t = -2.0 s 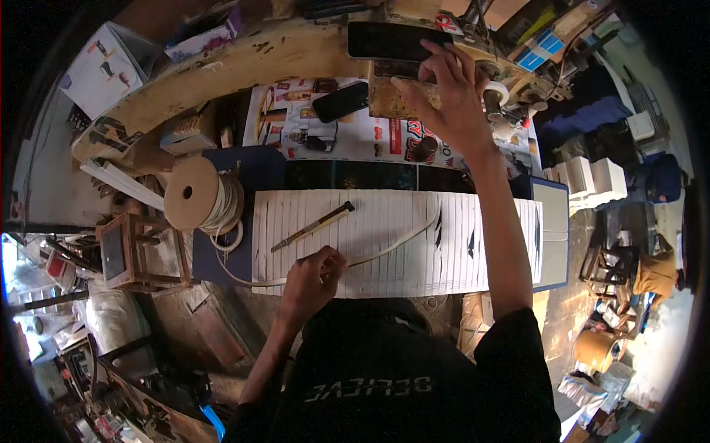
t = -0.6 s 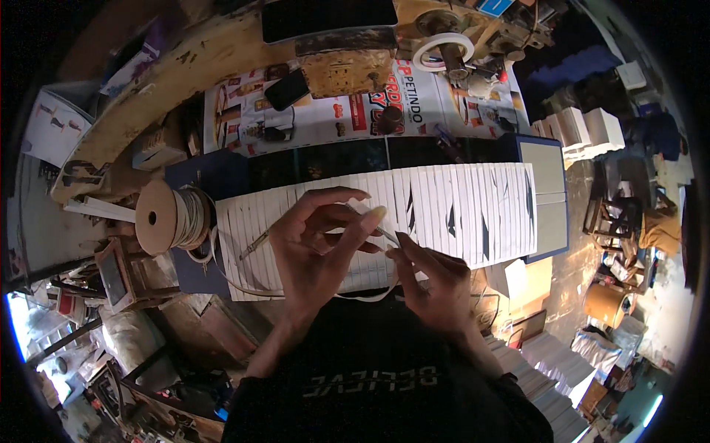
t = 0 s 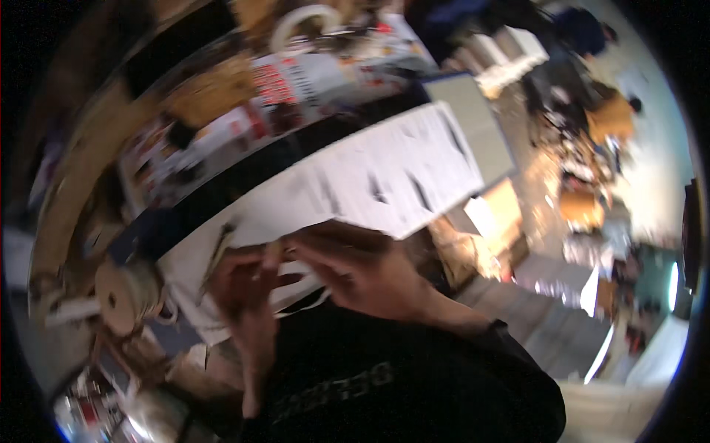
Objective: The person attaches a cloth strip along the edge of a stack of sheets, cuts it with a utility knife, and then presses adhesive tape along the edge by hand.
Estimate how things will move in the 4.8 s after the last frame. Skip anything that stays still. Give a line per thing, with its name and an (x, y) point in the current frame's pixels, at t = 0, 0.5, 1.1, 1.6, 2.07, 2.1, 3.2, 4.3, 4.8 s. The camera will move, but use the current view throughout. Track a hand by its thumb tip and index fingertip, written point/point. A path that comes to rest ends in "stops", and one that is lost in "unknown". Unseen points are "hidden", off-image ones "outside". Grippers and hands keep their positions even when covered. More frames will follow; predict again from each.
white cloth strip with striped edge: (283, 246) (362, 295) (394, 302) (483, 231) (475, 195) (476, 194) (469, 189) (462, 196) (449, 200)
left hand: (275, 254)/(270, 251) (349, 286)/(351, 276) (429, 340)/(404, 289) (478, 236)/(491, 210) (471, 198)/(465, 195) (470, 196)/(464, 193) (467, 189)/(463, 190) (445, 206)/(439, 194) (421, 216)/(413, 216)
right hand: (313, 269)/(291, 242) (374, 314)/(377, 275) (399, 292)/(392, 290) (495, 233)/(491, 224) (488, 194)/(483, 189) (489, 191)/(483, 186) (477, 189)/(475, 182) (473, 198)/(479, 186) (471, 203)/(475, 193)

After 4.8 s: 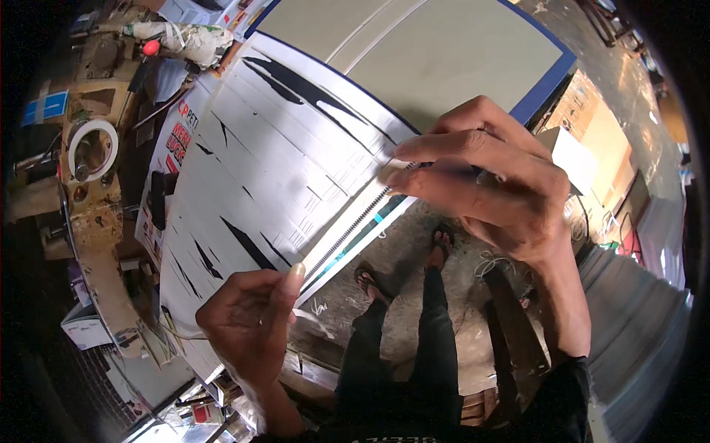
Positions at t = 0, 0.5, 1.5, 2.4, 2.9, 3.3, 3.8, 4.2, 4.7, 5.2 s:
white cloth strip with striped edge: (344, 221) (334, 237) (301, 282) (287, 295) (271, 313) (266, 320) (259, 329) (250, 338) (243, 349) (246, 353)
left hand: (292, 274)/(282, 275) (294, 268)/(288, 271) (268, 314)/(260, 300) (264, 316)/(262, 312) (249, 323)/(248, 318) (246, 330)/(243, 323) (242, 340)/(240, 336) (233, 348)/(230, 346) (224, 363)/(223, 361) (232, 372)/(229, 370)
right hand: (417, 202)/(398, 178) (398, 223)/(385, 208) (349, 269)/(341, 261) (331, 287)/(317, 282) (305, 313)/(290, 313) (297, 324)/(282, 323) (290, 335)/(273, 331) (284, 342)/(260, 338) (290, 352)/(261, 339) (281, 350)/(255, 340)

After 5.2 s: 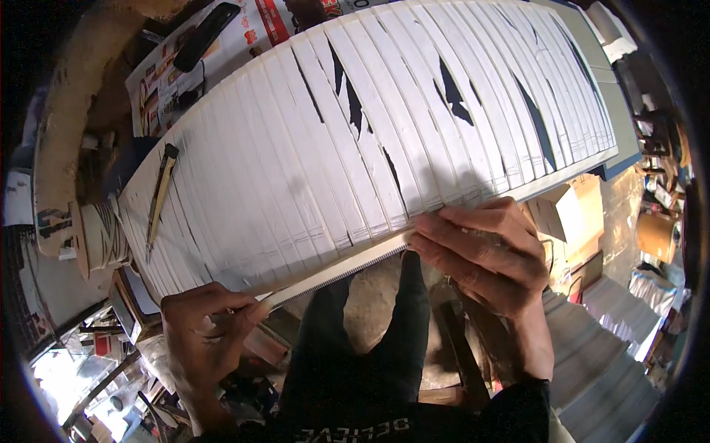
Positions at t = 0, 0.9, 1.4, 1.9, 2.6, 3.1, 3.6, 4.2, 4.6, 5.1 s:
white cloth strip with striped edge: (338, 268) (291, 283) (285, 274) (284, 288) (261, 265) (271, 266) (242, 273) (226, 287) (248, 281) (235, 280)
left hand: (260, 303)/(250, 300) (173, 334)/(164, 336) (150, 327)/(141, 321) (154, 344)/(135, 327) (158, 315)/(160, 312) (167, 308)/(165, 305) (157, 294)/(152, 293) (71, 306)/(69, 296) (147, 315)/(142, 308) (146, 302)/(140, 301)
right hand: (430, 266)/(425, 238) (399, 278)/(384, 254) (346, 291)/(337, 278) (222, 323)/(223, 319) (263, 348)/(246, 334) (356, 273)/(339, 267) (361, 272)/(331, 269) (377, 266)/(356, 261) (377, 283)/(351, 268) (355, 269)/(331, 271)

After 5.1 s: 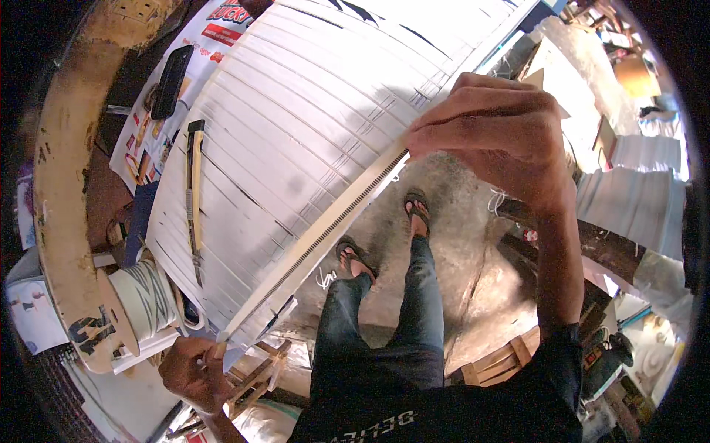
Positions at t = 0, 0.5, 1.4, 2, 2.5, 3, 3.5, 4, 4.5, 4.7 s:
white cloth strip with striped edge: (316, 235) (326, 243) (301, 284) (281, 307) (298, 312) (292, 315) (290, 307) (276, 317) (267, 325) (267, 324)
left hand: (216, 340)/(209, 347) (246, 347)/(237, 349) (240, 356)/(236, 357) (236, 364)/(231, 364) (238, 385)/(228, 385) (220, 375)/(187, 352) (248, 353)/(248, 342) (254, 351)/(251, 345) (248, 348)/(247, 338) (248, 344)/(247, 335)
right hand: (435, 145)/(418, 142) (427, 176)/(407, 166) (390, 243)/(360, 227) (369, 277)/(327, 262) (315, 343)/(300, 339) (256, 373)/(256, 378) (297, 375)/(282, 367) (325, 295)/(297, 297) (306, 312)/(282, 319) (318, 326)/(281, 318)

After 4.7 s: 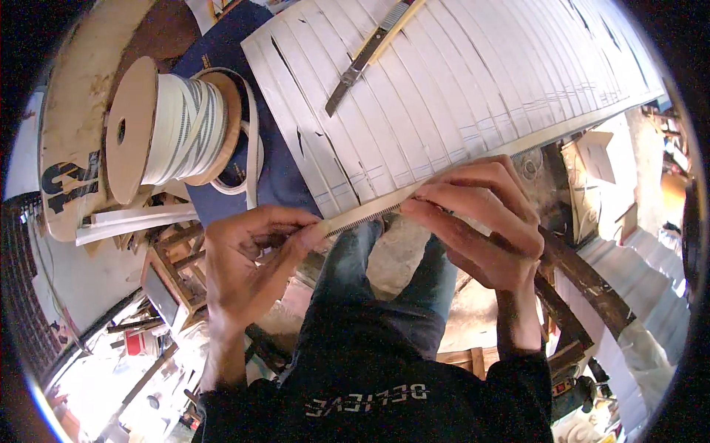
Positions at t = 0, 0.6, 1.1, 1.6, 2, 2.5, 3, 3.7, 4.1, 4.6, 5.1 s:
white cloth strip with striped edge: (364, 212) (363, 212) (351, 217) (319, 231) (370, 203) (436, 181) (259, 202) (372, 216) (360, 218) (355, 226) (351, 230)
yellow and black utility knife: (371, 50) (371, 50) (371, 50) (371, 50) (371, 50) (371, 50) (371, 50) (436, 155) (388, 273) (359, 272) (367, 270)
left hand: (308, 233)/(310, 221) (316, 230)/(315, 218) (313, 226)/(316, 216) (299, 212)/(318, 215) (355, 216)/(342, 210) (351, 227)/(335, 220) (349, 241)/(328, 224) (339, 229)/(336, 220) (328, 231)/(334, 221) (334, 232)/(337, 225) (333, 232)/(333, 229)
right hand: (432, 235)/(419, 203) (428, 224)/(409, 205) (395, 227)/(380, 218) (372, 251)/(336, 232) (413, 207)/(401, 205) (559, 148)/(561, 143) (425, 69)/(385, 39) (455, 231)/(463, 158) (385, 336)/(396, 290) (376, 339)/(387, 285) (375, 351)/(383, 298)

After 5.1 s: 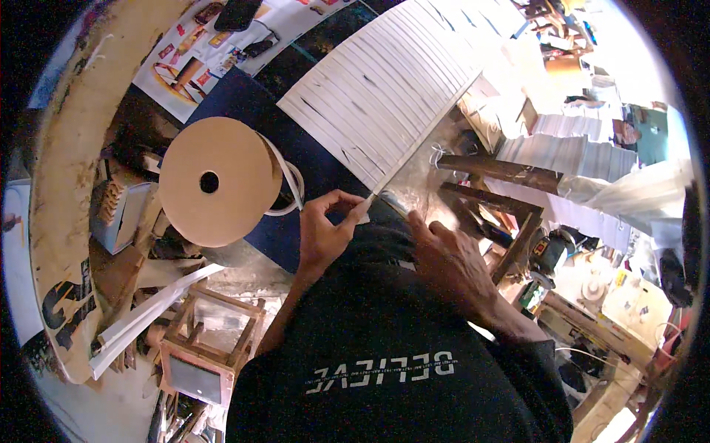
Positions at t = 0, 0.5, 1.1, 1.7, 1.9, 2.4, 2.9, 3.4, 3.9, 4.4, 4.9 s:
white cloth strip with striped edge: (372, 197) (332, 185) (334, 200) (389, 75) (384, 85) (373, 72) (315, 112) (344, 130) (359, 146) (341, 192) (345, 27)
yellow and black utility knife: (399, 207) (412, 128) (406, 84) stops
left hand: (363, 203)/(359, 204) (359, 184)/(338, 170) (351, 180)/(276, 185) (412, 74)/(345, 59) (394, 92)/(331, 91) (396, 82)/(382, 72) (332, 114)/(319, 122) (334, 124)/(315, 116) (340, 139)/(327, 136) (325, 113)/(262, 135) (259, 192)/(153, 188)
right hand: (426, 248)/(413, 218) (432, 151)/(417, 124) unknown

